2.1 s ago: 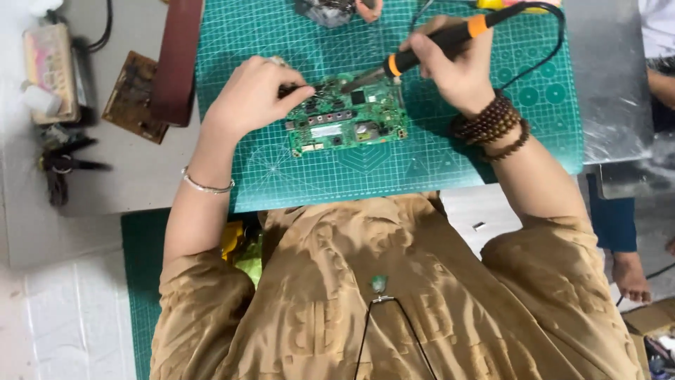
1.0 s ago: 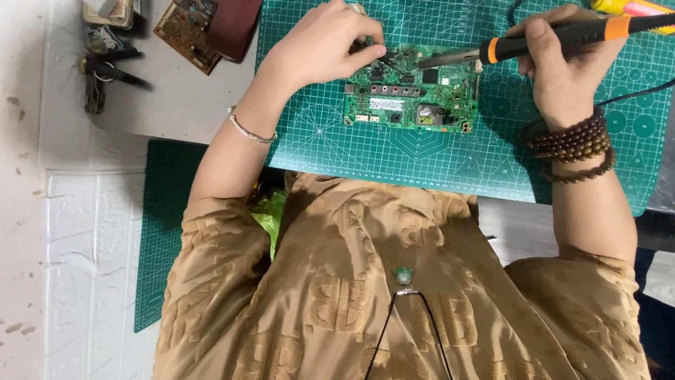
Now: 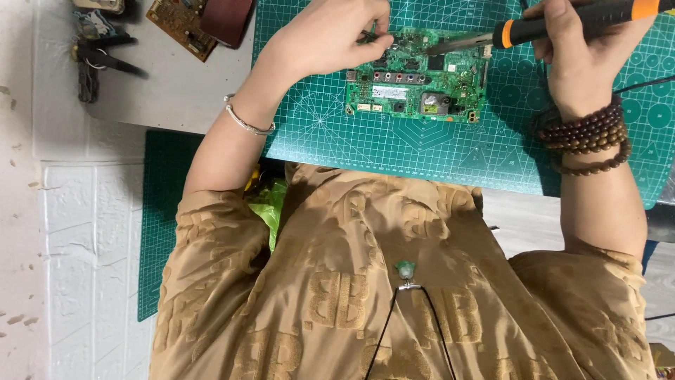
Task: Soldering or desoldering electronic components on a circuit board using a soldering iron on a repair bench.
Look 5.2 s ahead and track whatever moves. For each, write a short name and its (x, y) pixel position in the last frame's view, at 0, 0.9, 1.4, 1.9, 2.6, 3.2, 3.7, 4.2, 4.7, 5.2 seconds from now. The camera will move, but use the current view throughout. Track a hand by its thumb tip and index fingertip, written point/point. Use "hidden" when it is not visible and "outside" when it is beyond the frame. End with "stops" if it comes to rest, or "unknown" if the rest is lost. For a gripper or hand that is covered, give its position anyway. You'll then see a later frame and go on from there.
left hand: (390, 40)/(374, 38) (390, 38)/(372, 40) (390, 39)/(373, 38) (392, 39)/(374, 40) (397, 46)/(381, 41) (395, 47)/(388, 40) (395, 46)/(384, 41) (395, 49)/(381, 44) (394, 44)/(381, 41) (393, 41)/(383, 37)
right hand: (553, 6)/outside (547, 8)/outside (547, 8)/(568, 1) (547, 7)/(550, 14) (546, 2)/(540, 7) (548, 3)/(539, 9) (546, 3)/(540, 5) (546, 3)/(540, 9) outside/(552, 1) outside/(554, 3)

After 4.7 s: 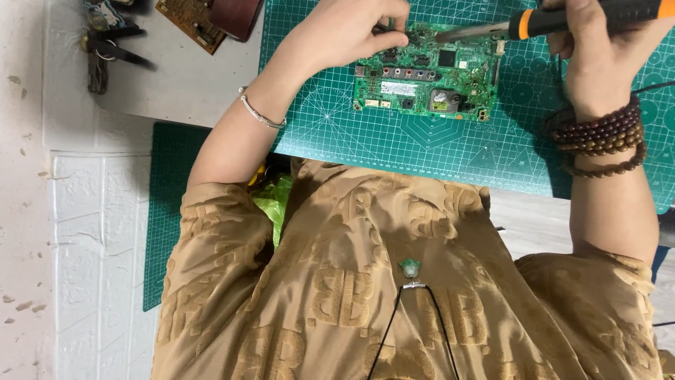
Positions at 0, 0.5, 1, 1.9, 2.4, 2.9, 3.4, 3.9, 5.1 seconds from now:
left hand: (404, 40)/(391, 36) (404, 37)/(394, 33) (404, 34)/(389, 34) (395, 31)/(394, 23) (392, 34)/(392, 26) (396, 33)/(397, 24) (388, 29)/(389, 24) stops
right hand: outside outside outside outside/(571, 1) outside outside/(577, 1) outside/(575, 3) outside (559, 1)/outside

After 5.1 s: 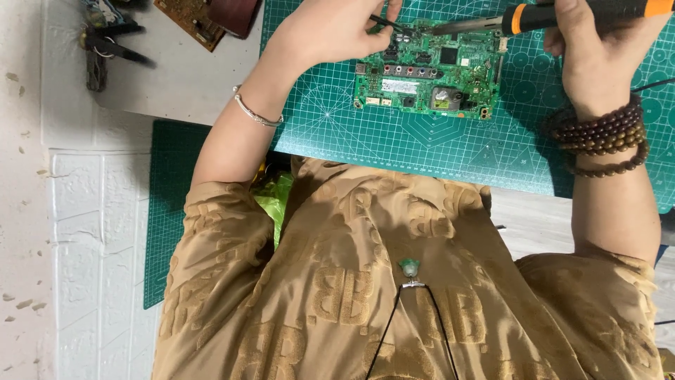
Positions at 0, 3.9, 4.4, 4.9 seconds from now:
black and orange soldering iron: (562, 15) (579, 5) (580, 2) (574, 5)
black tweezers: (383, 20) hidden outside (386, 6)

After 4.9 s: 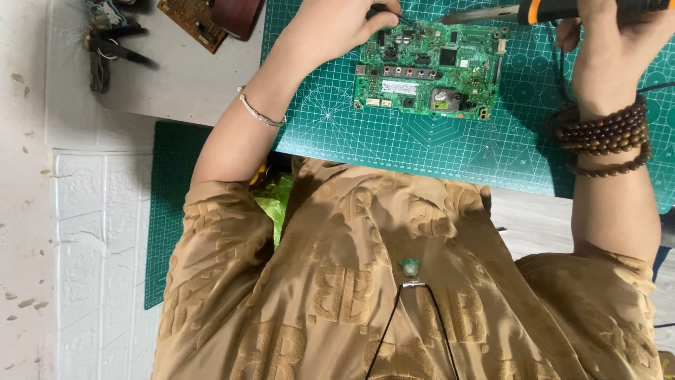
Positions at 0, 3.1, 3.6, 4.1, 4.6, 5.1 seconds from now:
black and orange soldering iron: (572, 7) hidden hidden outside (571, 2) (563, 8)
black tweezers: (386, 9) hidden hidden outside outside (381, 4)
left hand: (394, 19)/(394, 14) (526, 186)/(576, 164) (559, 195)/(596, 208) outside (388, 3)/outside (387, 13)/(387, 4)

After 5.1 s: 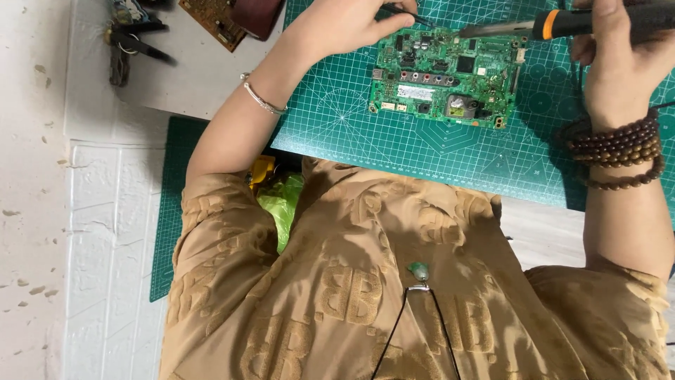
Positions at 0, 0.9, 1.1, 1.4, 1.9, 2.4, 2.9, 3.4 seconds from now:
right hand: outside/(594, 8) (594, 4)/(577, 12) (592, 2)/(578, 11) (594, 2)/(575, 11) outside/(597, 0) (593, 2)/(592, 12) (587, 8)/(574, 13) (589, 6)/(576, 8)

